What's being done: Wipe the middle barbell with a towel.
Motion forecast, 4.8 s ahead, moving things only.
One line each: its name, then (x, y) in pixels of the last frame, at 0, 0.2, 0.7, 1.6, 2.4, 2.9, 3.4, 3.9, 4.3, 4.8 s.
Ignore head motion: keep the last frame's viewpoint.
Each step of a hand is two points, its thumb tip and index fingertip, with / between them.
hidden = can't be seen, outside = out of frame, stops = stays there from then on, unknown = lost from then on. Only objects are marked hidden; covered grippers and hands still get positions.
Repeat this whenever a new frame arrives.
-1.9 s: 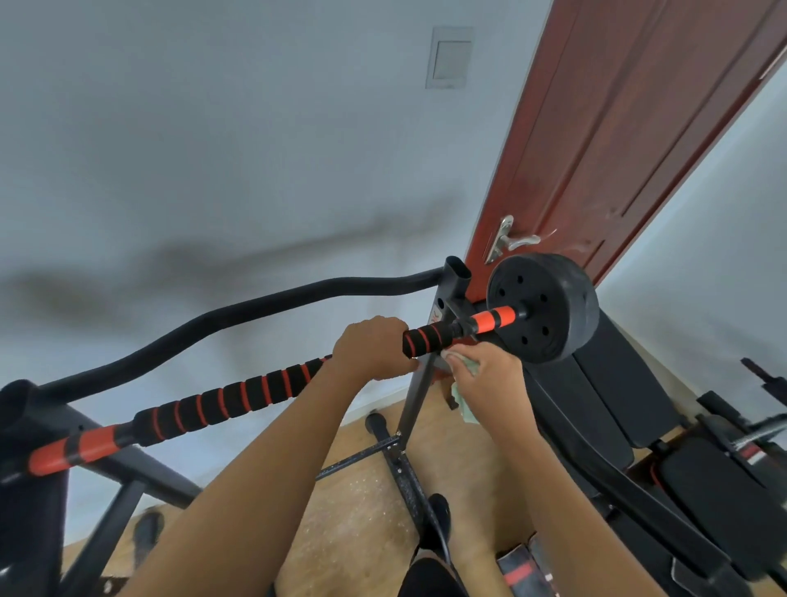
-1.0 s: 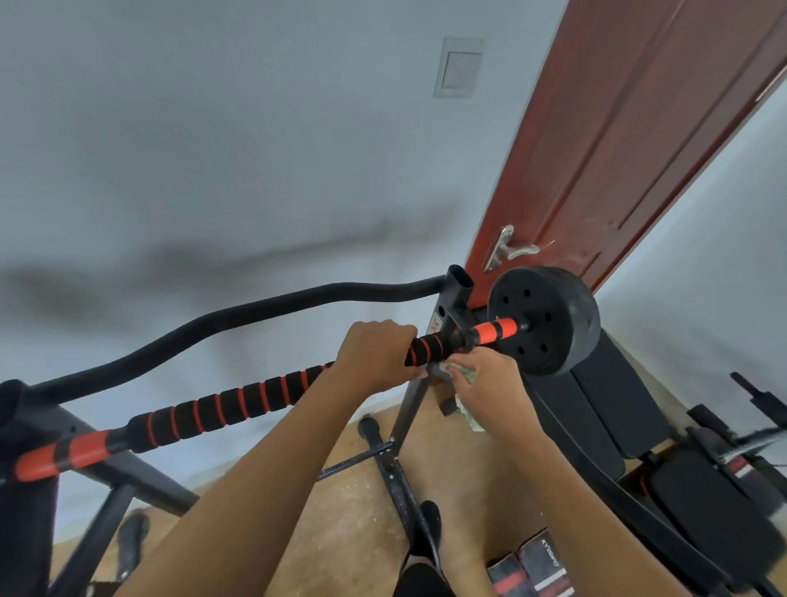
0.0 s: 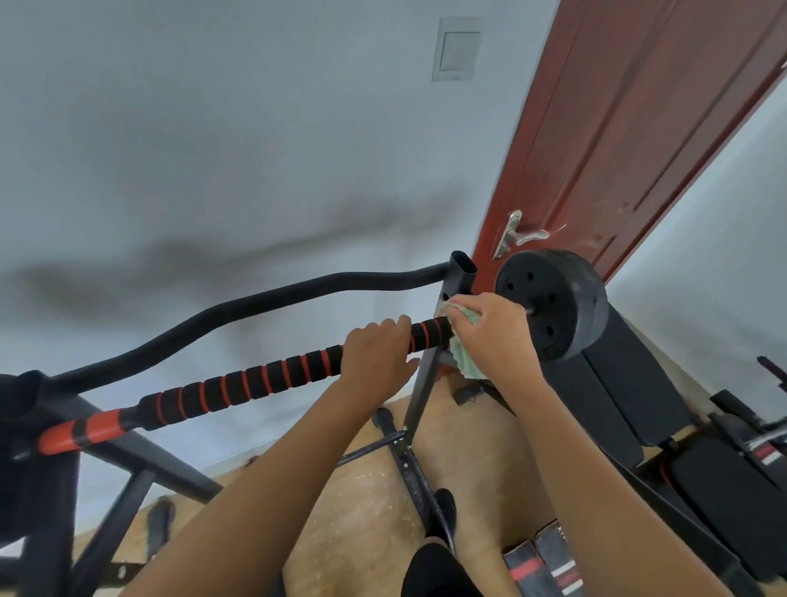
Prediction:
light green towel: (464, 342) (449, 335) (465, 386) (452, 327) (419, 325) (484, 386) (492, 319) (423, 352) (489, 323) (504, 323)
black and orange barbell: (307, 368) (306, 367) (301, 367) (299, 367) (299, 368) (299, 368) (311, 389) (305, 400) stops
left hand: (420, 349)/(402, 327) (401, 342)/(393, 330) (409, 352)/(397, 336) (410, 345)/(395, 328) (404, 357)/(391, 355) (407, 353)/(393, 335) (407, 373)/(400, 358) (415, 363)/(402, 354) (416, 366)/(401, 349) (416, 365)/(403, 347)
right hand: (450, 305)/(447, 303) (434, 314)/(433, 313) (456, 364)/(454, 360) (460, 323)/(444, 306) (437, 355)/(416, 324) (495, 369)/(478, 346) (494, 301)/(485, 288) (440, 361)/(423, 344) (502, 325)/(489, 326) (516, 336)/(511, 316)

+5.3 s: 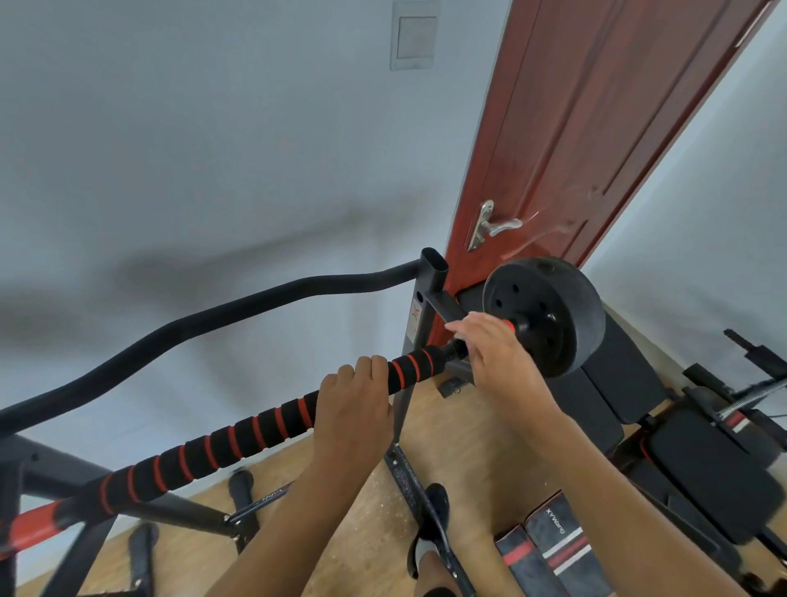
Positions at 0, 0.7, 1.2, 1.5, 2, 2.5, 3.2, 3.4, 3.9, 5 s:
light green towel: (486, 333) (497, 351) (506, 344) (482, 408) (490, 420) (494, 411) (499, 397) (488, 403) (449, 422) (415, 318)
black and orange barbell: (277, 426) (284, 434) (284, 457) (287, 471) (292, 488) (296, 493) (296, 502) (297, 503) (282, 521) (270, 372)
left hand: (385, 409)/(375, 387) (386, 409)/(373, 388) (396, 433)/(386, 402) (405, 428)/(392, 405) (406, 444)/(398, 420) (391, 449)/(387, 440) (385, 482)/(387, 454) (385, 481)/(386, 452) (338, 499)/(339, 462) (251, 386)/(229, 384)
right hand: (467, 347)/(455, 330) (494, 356)/(490, 331) (520, 366)/(507, 352) (478, 404)/(459, 383) (485, 420)/(467, 395) (494, 419)/(461, 401) (523, 412)/(499, 390) (547, 399)/(527, 377) (471, 404)/(433, 401) (348, 350)/(334, 325)

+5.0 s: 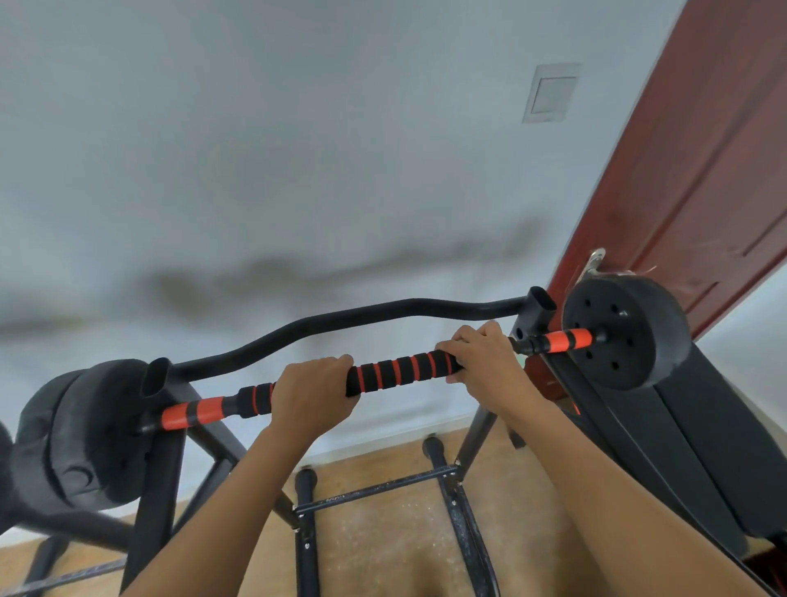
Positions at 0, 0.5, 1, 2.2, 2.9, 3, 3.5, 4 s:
light green towel: (518, 352) (456, 383) (390, 427) (364, 415) (394, 371) (388, 375) (385, 381) (402, 382)
left hand: (361, 384)/(345, 378) (389, 392)/(387, 382) (380, 407)/(378, 393) (358, 391)/(363, 366) (397, 402)/(396, 392) (393, 403)/(393, 395) (383, 407)/(373, 376) (395, 380)/(392, 362)
right hand: (447, 370)/(438, 344) (454, 334)/(445, 318) (397, 399)/(395, 384) (410, 378)/(415, 382) (412, 300)/(388, 309) (404, 307)/(377, 316) (404, 348)/(394, 346) (454, 392)/(439, 352)

